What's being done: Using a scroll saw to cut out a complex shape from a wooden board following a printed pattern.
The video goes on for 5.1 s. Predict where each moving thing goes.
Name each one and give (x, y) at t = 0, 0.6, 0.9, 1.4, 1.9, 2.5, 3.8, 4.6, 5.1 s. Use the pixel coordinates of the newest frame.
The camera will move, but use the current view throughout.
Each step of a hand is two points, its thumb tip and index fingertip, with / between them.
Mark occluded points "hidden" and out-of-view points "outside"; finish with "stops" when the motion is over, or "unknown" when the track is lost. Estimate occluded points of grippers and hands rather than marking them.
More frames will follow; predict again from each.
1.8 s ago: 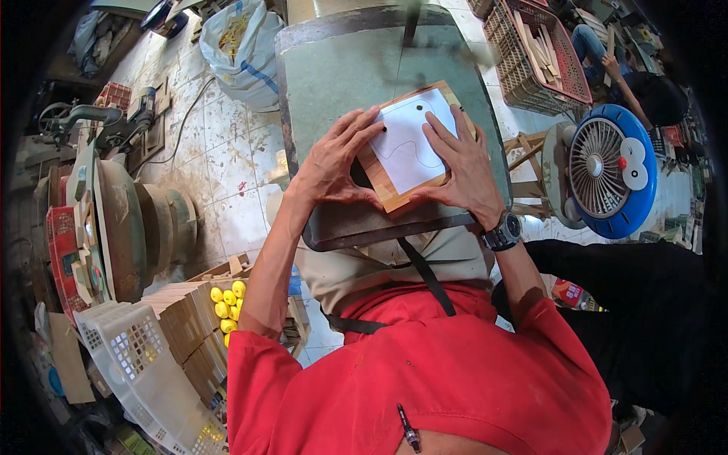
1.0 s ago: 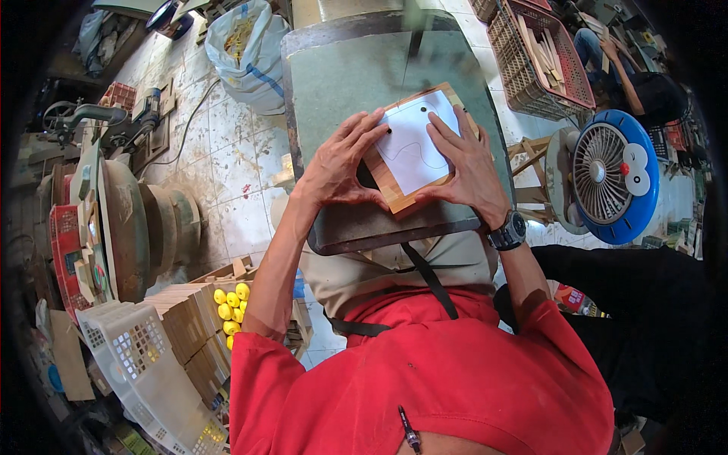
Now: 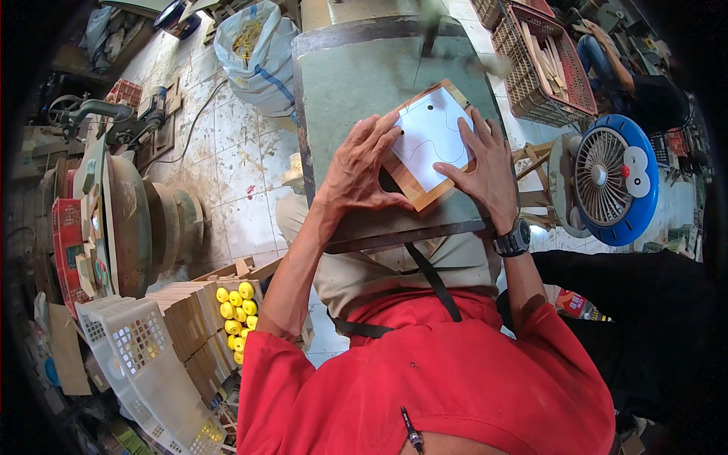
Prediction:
wooden board with paper pattern: (429, 143) (439, 142) (419, 145) (428, 144) (430, 147) (427, 145) (431, 140) (432, 136) (441, 122)
left hand: (410, 205)/(398, 130) (409, 199)/(401, 129) (399, 204)/(385, 131) (402, 211)/(391, 132) (403, 205)/(395, 130) (403, 207)/(389, 134) (403, 186)/(399, 125) (400, 179)/(398, 135) (415, 170)/(405, 137)
right hand: (436, 169)/(464, 121) (440, 169)/(464, 124) (420, 169)/(445, 122) unknown

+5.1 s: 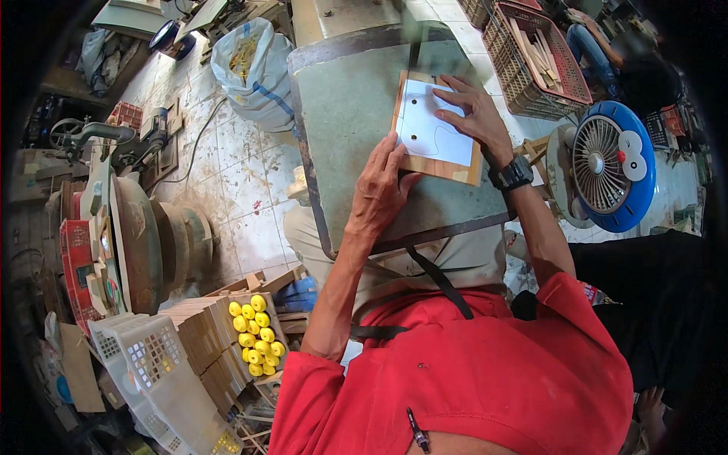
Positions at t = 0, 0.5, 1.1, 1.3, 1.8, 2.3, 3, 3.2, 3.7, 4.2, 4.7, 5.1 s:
wooden board with paper pattern: (438, 126) (434, 115) (432, 113) (431, 113) (431, 111) (429, 111) (426, 110) (427, 109) (434, 106) (432, 105) (422, 105) (431, 103)
left hand: (416, 175)/(404, 144) (414, 168)/(409, 144) (417, 167)/(410, 143) (416, 167)/(410, 143) (416, 165)/(409, 141) (415, 164)/(408, 140) (413, 161)/(406, 138) (413, 160)/(406, 138) (414, 158)/(406, 136) (414, 156)/(406, 133) (411, 154)/(402, 135) (409, 152)/(402, 134)
right hand: (435, 116)/(434, 91) (425, 100)/(420, 76) (418, 95)/(414, 72) (418, 98)/(413, 76) (418, 95)/(414, 76) (417, 95)/(412, 73) (416, 95)/(413, 72) (416, 93)/(412, 72) (416, 90)/(413, 68) (415, 89)/(412, 67) stops

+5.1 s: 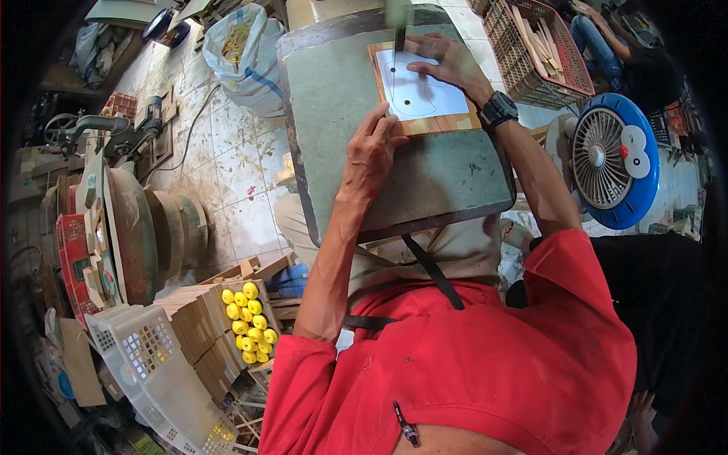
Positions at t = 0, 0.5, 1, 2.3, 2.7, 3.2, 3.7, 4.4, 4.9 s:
wooden board with paper pattern: (422, 88) (414, 88) (424, 91) (429, 99) (427, 105) (428, 107) stops
left hand: (399, 138)/(392, 120) (392, 136)/(389, 116) (388, 133)/(388, 114) (458, 165)/(414, 124) (455, 164)/(401, 119) (450, 166)/(399, 118) (442, 171)/(397, 119) (433, 173)/(397, 117) (427, 172)/(395, 114)
right hand: (405, 72)/(404, 46) (406, 70)/(407, 46) (412, 69)/(421, 51) (437, 120)/(434, 87) (428, 104)/(419, 74) (422, 95)/(407, 72) (423, 97)/(411, 72) (423, 96)/(417, 72) (425, 98)/(420, 73)

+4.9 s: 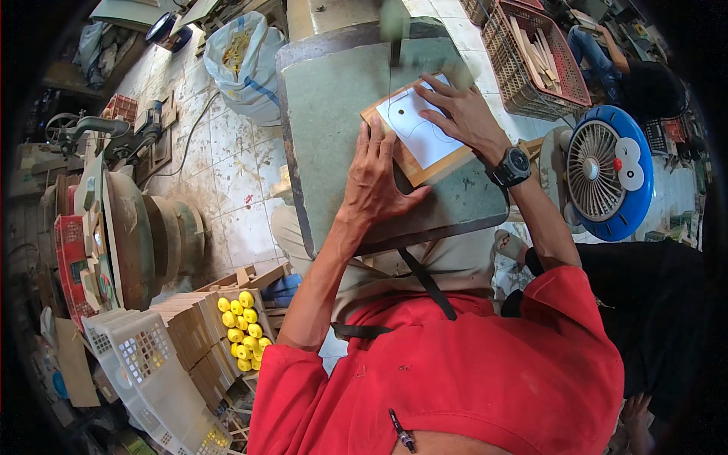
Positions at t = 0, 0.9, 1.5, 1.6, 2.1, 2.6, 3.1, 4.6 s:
left hand: (423, 186)/(392, 129) (411, 191)/(391, 135) (411, 183)/(392, 134) (408, 184)/(391, 134) (406, 183)/(390, 130) (402, 181)/(387, 129) (396, 171)/(387, 128) (389, 175)/(385, 123)

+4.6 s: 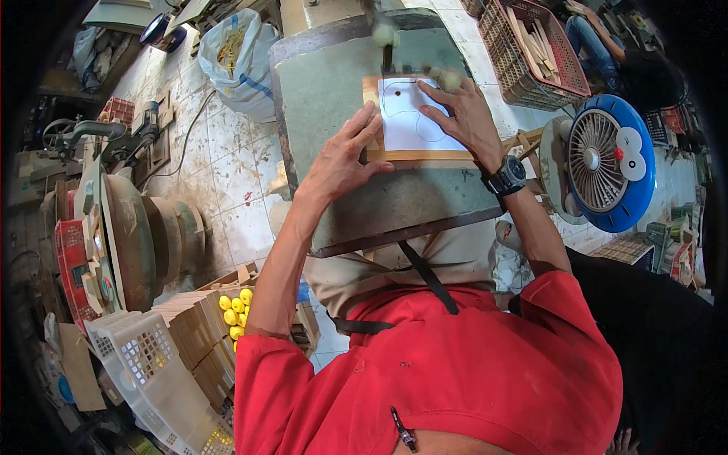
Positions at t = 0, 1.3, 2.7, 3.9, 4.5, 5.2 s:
wooden board with paper pattern: (419, 118) (417, 123) (401, 144) (381, 146) stops
left hand: (387, 168)/(382, 116) (370, 158)/(382, 112) (411, 141)/(373, 100) (383, 150)/(379, 89) (383, 154)/(378, 88) unknown
right hand: (421, 110)/(422, 86) (422, 115)/(428, 92) (434, 198)/(433, 153) (384, 211)/(399, 170) (380, 209)/(397, 168) (379, 204)/(395, 157)

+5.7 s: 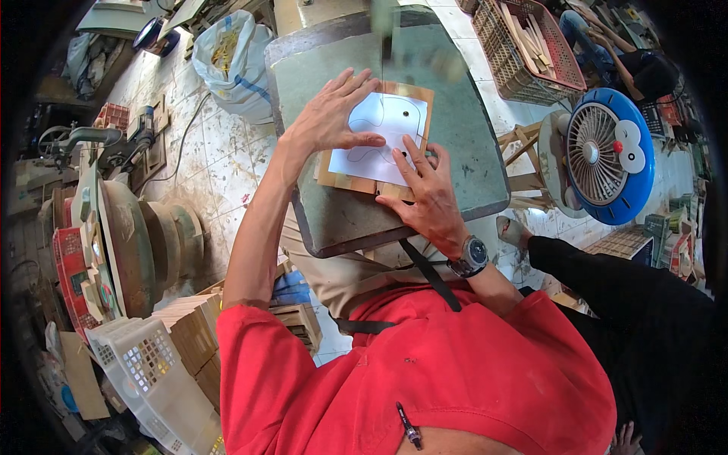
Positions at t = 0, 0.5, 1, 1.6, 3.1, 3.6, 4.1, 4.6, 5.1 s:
wooden board with paper pattern: (379, 138) (381, 136) (382, 133) (383, 132) (386, 126) (387, 124) (386, 123) (387, 121) (391, 119)
right hand: (384, 200)/(395, 151) (394, 199)/(401, 149) (397, 196)/(403, 146) (405, 191)/(403, 141) (420, 179)/(410, 133) (423, 177)/(411, 130) (425, 175)/(411, 128) (430, 167)/(412, 126) (437, 150)/(421, 122)

